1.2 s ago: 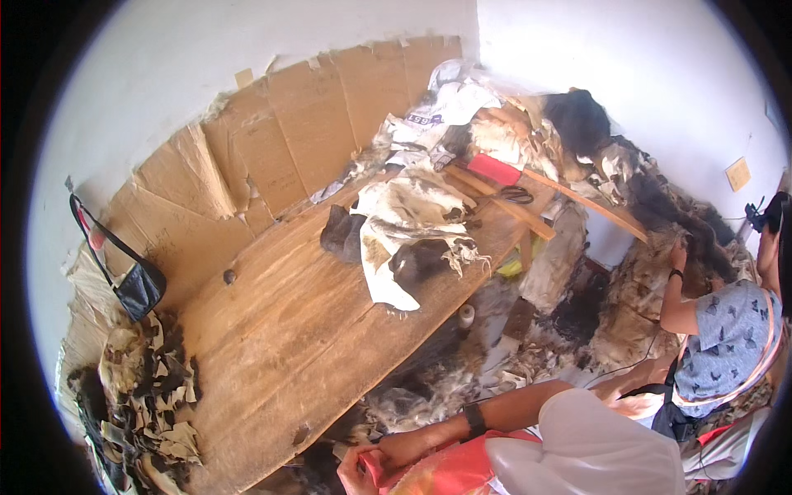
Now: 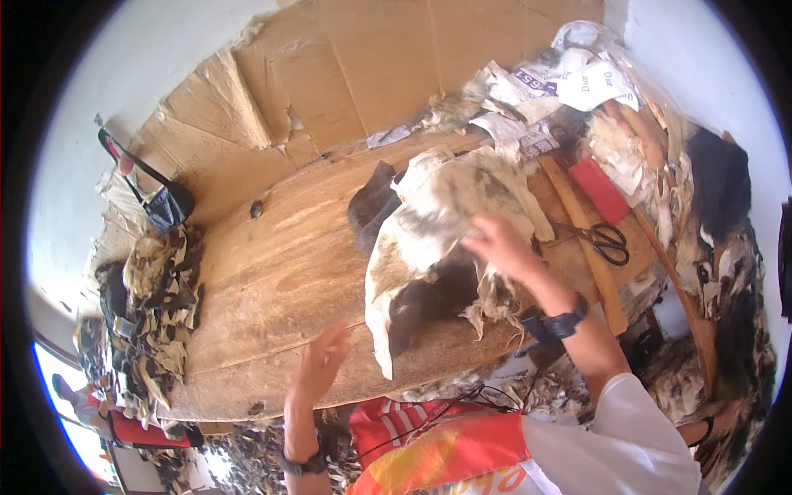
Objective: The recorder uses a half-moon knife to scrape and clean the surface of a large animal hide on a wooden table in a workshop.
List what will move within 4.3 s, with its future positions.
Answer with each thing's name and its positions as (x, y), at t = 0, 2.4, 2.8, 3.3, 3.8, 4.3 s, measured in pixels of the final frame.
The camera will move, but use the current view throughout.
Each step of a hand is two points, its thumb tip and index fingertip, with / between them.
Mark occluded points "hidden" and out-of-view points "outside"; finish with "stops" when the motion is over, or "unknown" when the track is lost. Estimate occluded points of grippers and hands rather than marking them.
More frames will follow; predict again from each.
large animal hide, pale with dark fur side: (439, 241) (310, 297) (313, 302) (324, 312) (342, 291) (359, 286)
flared metal scraper: hidden (452, 219) (452, 219) (452, 219) (441, 211) (435, 209)
left hand: (345, 347)/(342, 326) (184, 375)/(185, 371) (255, 381)/(238, 369) (227, 400)/(212, 379) (454, 362)/(468, 315) (445, 326)/(457, 314)
right hand: (463, 240)/(467, 229) (449, 256)/(449, 233) (471, 275)/(468, 248) (464, 243)/(477, 239) (452, 220)/(454, 219) (443, 218)/(442, 211)

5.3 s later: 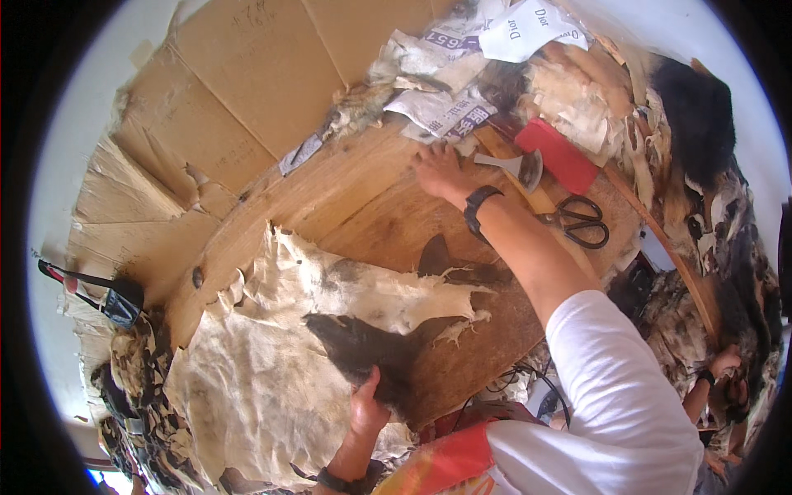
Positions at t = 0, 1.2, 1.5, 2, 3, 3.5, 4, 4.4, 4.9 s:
large animal hide, pale with dark fur side: (297, 353) (288, 355) (307, 360) (311, 362) (328, 354) (331, 345) stops
flared metal scraper: (514, 167) (514, 167) (514, 167) (514, 167) (514, 167) (514, 167) (514, 167) (484, 159) (488, 166)
large black scissors: (569, 220) (569, 220) (569, 220) (570, 220) (570, 220) (574, 212) (575, 186) (582, 190) (582, 190)
left hand: (377, 373)/(374, 356) (347, 392)/(355, 370) (449, 413)/(448, 377) (241, 477)/(229, 473) (341, 457)/(318, 425) (407, 437)/(381, 402) (406, 436)/(380, 402) (408, 438)/(384, 404) (417, 437)/(392, 405)
right hand: (420, 184)/(412, 158) (337, 244)/(323, 228) (408, 235)/(401, 214) (429, 412)/(397, 404) (537, 216)/(540, 210) (545, 213)/(549, 202) (521, 170)/(521, 162) (495, 162)/(497, 162) (505, 173)/(502, 166)

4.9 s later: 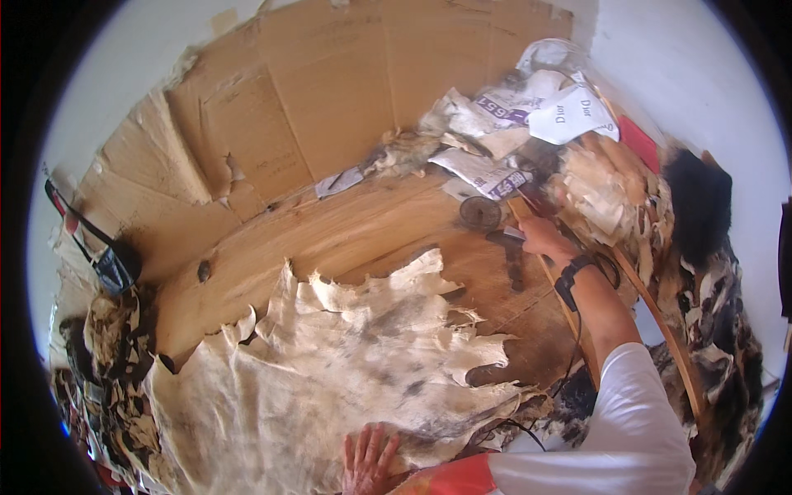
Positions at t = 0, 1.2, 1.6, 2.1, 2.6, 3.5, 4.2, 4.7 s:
large animal hide, pale with dark fur side: (322, 377) (322, 377) (303, 392) (278, 414) (310, 377) (304, 409) (312, 400) (320, 403)
half-moon knife: (511, 254) (505, 244) (512, 247) (474, 239) (402, 386) (437, 383) (442, 321) (431, 334)
flared metal scraper: (516, 233) (414, 215) stops
left hand: (414, 473)/(396, 439) (408, 473)/(394, 439) (409, 467)/(396, 429) (400, 471)/(385, 438) (207, 465)/(188, 465) (439, 441)/(453, 419) (450, 444)/(463, 424) (455, 446)/(468, 425)
right hand: (528, 241)/(526, 235) (497, 270)/(509, 261) (508, 262)/(519, 259) (504, 250)/(504, 257) (442, 396)/(428, 376) (451, 396)/(457, 382) (453, 332)/(464, 322) (446, 342)/(457, 330)

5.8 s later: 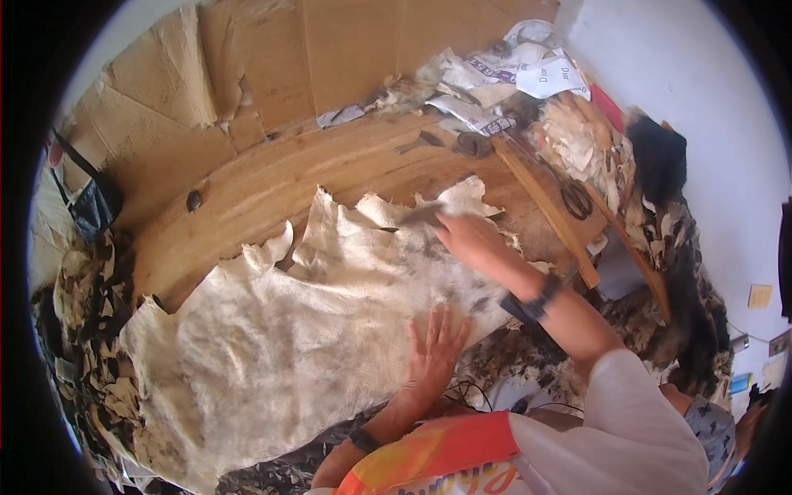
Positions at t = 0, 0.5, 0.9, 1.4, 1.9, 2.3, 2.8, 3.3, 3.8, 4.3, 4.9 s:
large animal hide, pale with dark fur side: (316, 322) (312, 330) (304, 335) (303, 332) (308, 322) (302, 343) (281, 344) (281, 344) (299, 340) (328, 334) (301, 352)
half-moon knife: (424, 217) (399, 275) (362, 254) (349, 250) (331, 187) (317, 260) (314, 255) (339, 279) (423, 248) (496, 249) (308, 250)
left hand: (450, 351)/(469, 320) (442, 366)/(456, 332) (432, 367)/(448, 335) (441, 369)/(454, 335) (447, 368)/(458, 337) (435, 373)/(446, 337) (387, 384)/(398, 354) (385, 388)/(395, 357) (312, 395)/(287, 360) (330, 407)/(292, 386) (370, 397)/(380, 368)
right hand: (439, 232)/(443, 220) (427, 288)/(423, 267) (380, 258)/(380, 246) (367, 246)/(370, 238) (349, 200)/(353, 198) (347, 266)/(345, 249) (335, 268)/(335, 251) (350, 278)/(353, 264) (443, 269)/(437, 243) (510, 274)/(503, 250) (322, 267)/(327, 248)

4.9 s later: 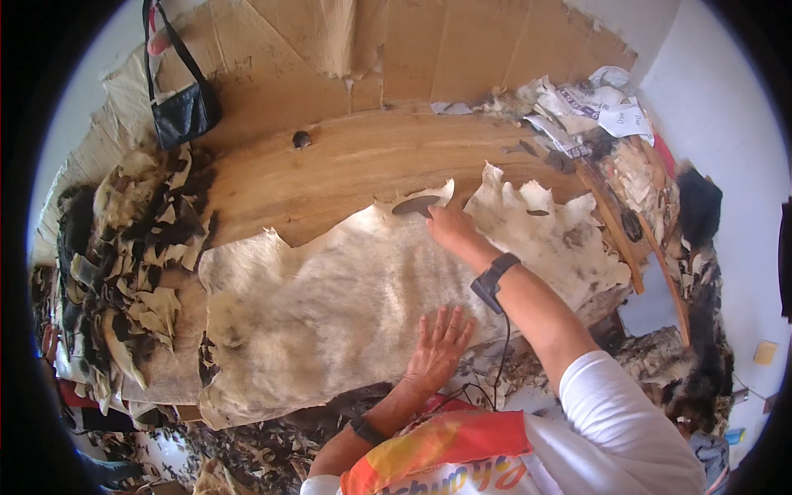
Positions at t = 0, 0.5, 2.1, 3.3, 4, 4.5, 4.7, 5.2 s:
large animal hide, pale with dark fur side: (396, 295) (386, 295) (393, 292) (362, 304) (339, 329) (372, 301) (381, 299) (391, 291)
half-moon knife: (418, 207) (402, 220) (480, 266) (485, 262) (489, 254) (484, 255) (483, 259) (311, 329)
left hand: (453, 346)/(472, 317) (452, 348)/(466, 320) (211, 277)/(196, 280) (220, 375)/(204, 372) (197, 450)/(196, 457) (262, 406)/(251, 397) (250, 413)/(251, 416) (349, 377)/(350, 349)
right hand: (431, 223)/(434, 209) (422, 232)/(423, 221) (503, 286)/(496, 261) (509, 282)/(504, 259) (511, 272)/(509, 251) (506, 274)/(506, 253) (505, 277)/(505, 255) (339, 345)/(335, 321)

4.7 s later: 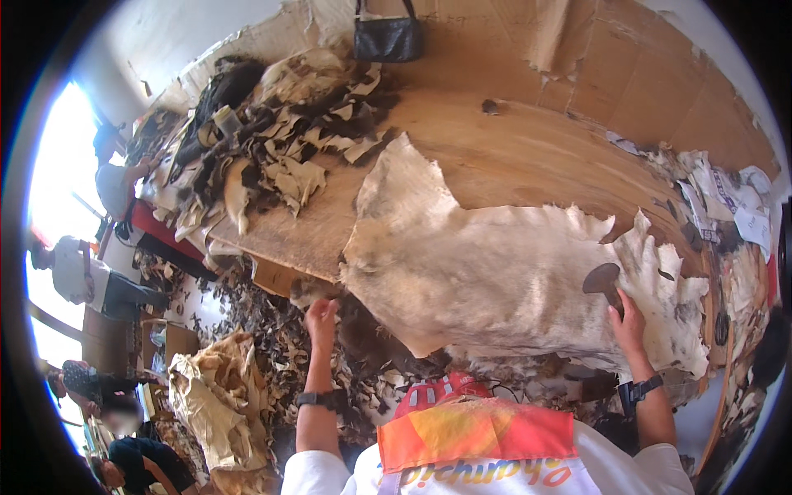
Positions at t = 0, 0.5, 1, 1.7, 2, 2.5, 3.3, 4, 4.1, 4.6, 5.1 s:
large animal hide, pale with dark fur side: (507, 272) (519, 270) (502, 258) (497, 263) (499, 260) (462, 237) (456, 221) (206, 378) (228, 377) (459, 230) (539, 271)
half-moon knife: (604, 283) (449, 256) (421, 236) (406, 170) (405, 147) (459, 160) (428, 101) (137, 355) (185, 314) (711, 315) (676, 393)
left hand: (333, 303)/(331, 307) (450, 317)/(468, 292) (429, 302)/(441, 273) (428, 302)/(444, 279) (433, 303)/(449, 279) (444, 310)/(456, 278) (403, 295)/(437, 282) (558, 413)/(563, 386) (562, 407)/(565, 372) unknown
right hand: (613, 309)/(622, 289) (465, 281)/(472, 262) (432, 245)/(439, 230) (414, 180)/(422, 177) (412, 151)/(420, 151) (466, 179)/(475, 166) (451, 161)/(432, 138) (195, 443)/(175, 412) (222, 411)/(206, 375) (642, 373)/(661, 338) (669, 404)/(668, 404)

